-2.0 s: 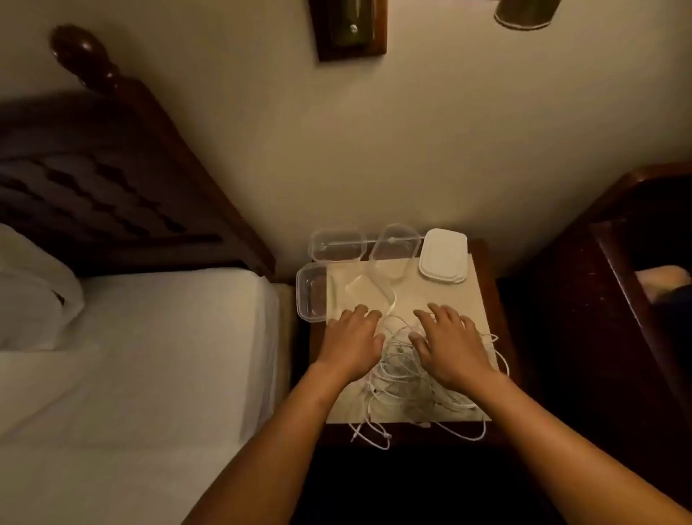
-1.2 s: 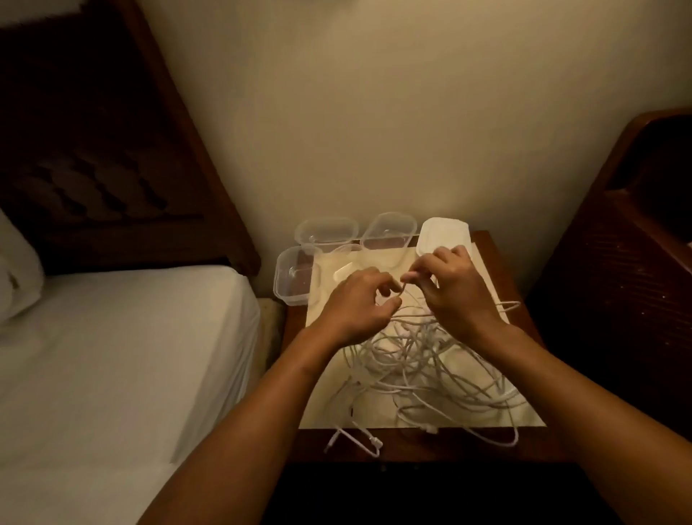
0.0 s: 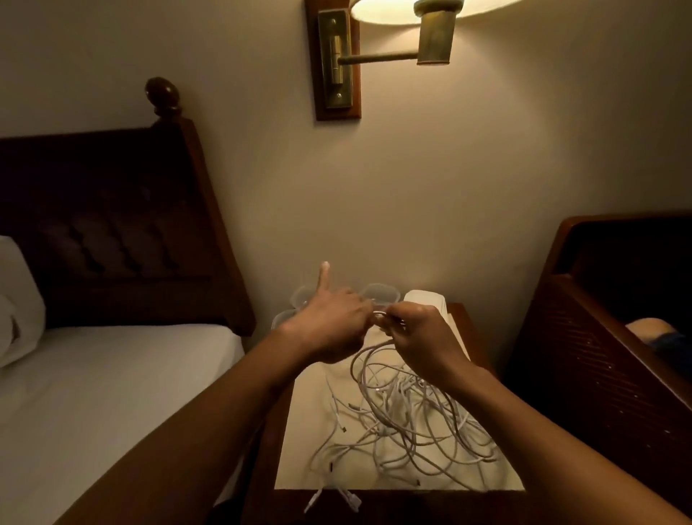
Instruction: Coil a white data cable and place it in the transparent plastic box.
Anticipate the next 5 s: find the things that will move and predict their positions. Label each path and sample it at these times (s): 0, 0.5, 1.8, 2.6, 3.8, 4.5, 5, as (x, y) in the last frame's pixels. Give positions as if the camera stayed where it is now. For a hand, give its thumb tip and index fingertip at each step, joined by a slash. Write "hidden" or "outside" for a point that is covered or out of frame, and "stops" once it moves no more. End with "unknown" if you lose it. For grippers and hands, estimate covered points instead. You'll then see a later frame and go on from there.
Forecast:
white data cable: (379, 315) (371, 260) (333, 284) (384, 319) (372, 303) (383, 298) (330, 267)
tangled pile of white cables: (404, 420) (404, 420) (404, 420) (404, 420) (404, 420) (404, 420) (387, 399)
left hand: (366, 320)/(373, 311) (342, 228)/(349, 248) (333, 234)/(339, 243) (371, 333)/(372, 333) (371, 319)/(364, 328) (404, 322)/(398, 323) (347, 264)/(344, 277)
right hand: (379, 318)/(380, 327) (399, 340)/(398, 345) (400, 338)/(403, 339) (413, 304)/(411, 318) (384, 347)/(388, 354) (396, 342)/(388, 339) (401, 353)/(398, 350)

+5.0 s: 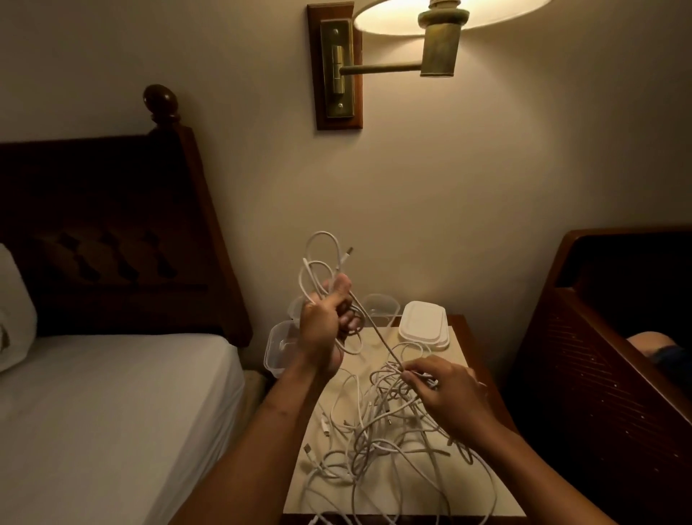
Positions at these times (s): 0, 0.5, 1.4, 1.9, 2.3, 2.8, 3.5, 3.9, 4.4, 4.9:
white data cable: (329, 281) (379, 328) (364, 289) (356, 320) (377, 352) (351, 308) (294, 349) (319, 368) (426, 381) (392, 355)
tangled pile of white cables: (387, 427) (383, 430) (388, 437) (387, 436) (375, 470) stops
left hand: (347, 280)/(344, 294) (394, 350)/(381, 340) (385, 297)/(383, 312) (370, 333)/(353, 347) (393, 378)/(372, 377) (357, 313)/(357, 330) (303, 334)/(318, 376) (337, 357)/(366, 382) (271, 302)/(293, 288) (363, 321)/(358, 331)
right hand: (402, 372)/(398, 368) (392, 351)/(385, 351) (392, 358)/(390, 344) (418, 358)/(420, 363) (419, 338)/(426, 345) (430, 292)/(427, 291) (384, 375)/(404, 389) (380, 364)/(367, 355) (426, 312)/(416, 316) (396, 333)/(371, 363)

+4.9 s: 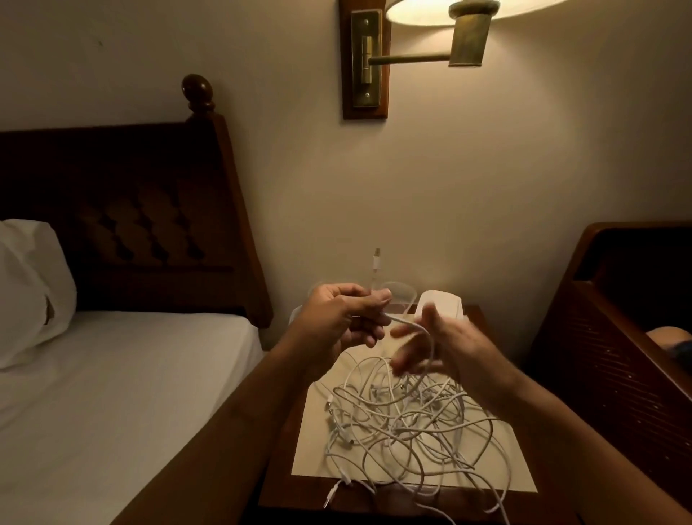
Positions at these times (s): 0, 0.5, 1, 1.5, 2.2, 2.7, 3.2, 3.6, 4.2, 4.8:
white data cable: (416, 328) (396, 329) (387, 345) (381, 361) (396, 382) (400, 372) (408, 347) (402, 339) (394, 363) (402, 354)
left hand: (390, 296)/(384, 306) (384, 295)/(390, 302) (406, 306)/(437, 358) (389, 317)/(420, 320) (407, 367)/(411, 390) (413, 335)/(450, 385) (404, 285)/(450, 292) (419, 329)/(428, 346) (408, 327)/(422, 364) (422, 331)/(423, 369)
right hand: (420, 308)/(395, 336) (406, 330)/(403, 350) (411, 300)/(411, 310) (379, 391)/(373, 406) (406, 381)/(397, 407) (415, 330)/(417, 340) (409, 368)/(406, 385) (401, 405)/(402, 415) (417, 334)/(404, 339) (408, 388)/(403, 386)

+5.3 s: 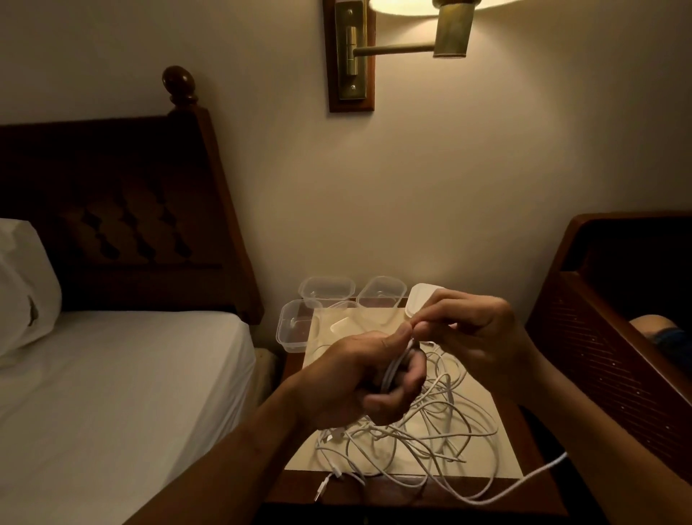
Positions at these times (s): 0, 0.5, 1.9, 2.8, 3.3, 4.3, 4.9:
white data cable: (396, 366) (386, 306) (384, 353) (383, 325) (390, 357) (396, 345) (402, 326)
left hand: (413, 327)/(418, 387) (399, 270)/(426, 300) (399, 323)/(394, 370) (393, 282)/(416, 318) (411, 316)/(423, 386) (401, 295)/(401, 339) (388, 298)/(393, 332)
right hand: (415, 325)/(408, 322) (388, 377)/(370, 355) (393, 363)/(394, 359) (380, 393)/(369, 389) (414, 333)/(416, 320) (415, 320)/(405, 316) (420, 312)/(405, 328)

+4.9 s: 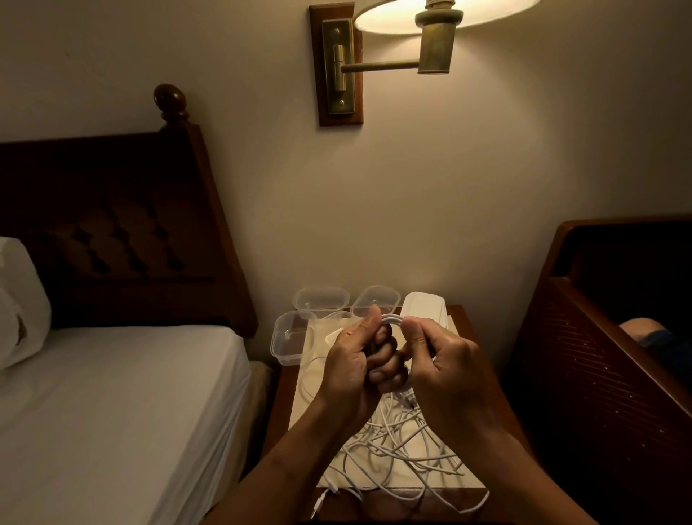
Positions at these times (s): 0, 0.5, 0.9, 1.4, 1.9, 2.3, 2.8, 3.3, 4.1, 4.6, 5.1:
white data cable: (394, 338) (401, 347) (401, 353) (407, 353) (397, 349) (404, 356) (396, 362) (376, 354) (393, 344) stops
left hand: (379, 310)/(385, 344) (391, 307)/(391, 339) (390, 311)/(383, 341) (394, 306)/(388, 341) (384, 306)/(387, 341) (393, 312)/(401, 344) (387, 312)/(392, 341) (367, 309)/(358, 338) (388, 293)/(377, 326) (388, 303)/(380, 335) (393, 309)/(385, 336)
right hand: (411, 323)/(397, 339) (411, 324)/(398, 327) (443, 325)/(428, 320) (423, 319)/(414, 302) (395, 351)/(407, 315) (395, 333)/(396, 319) (392, 330)/(392, 317) (422, 334)/(412, 319) (400, 346)/(386, 338) (384, 342)/(389, 342) (394, 341)/(395, 350)

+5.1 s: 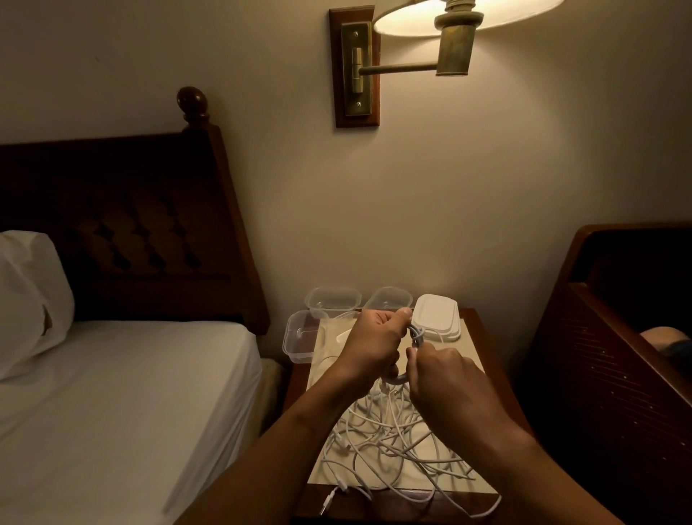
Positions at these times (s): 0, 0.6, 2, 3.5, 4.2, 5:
white data cable: (409, 349) (406, 353) (416, 337) (409, 325) (406, 330) (407, 315)
left hand: (407, 309)/(399, 337) (398, 310)/(397, 333) (376, 347)/(388, 343) (383, 323)/(393, 313) (402, 324)/(408, 308) (402, 327)/(398, 329)
right hand: (407, 342)/(408, 350) (417, 358)/(429, 395) (430, 316)/(427, 317) (433, 301)/(422, 310) (427, 305)/(420, 308) (424, 305)/(428, 300)

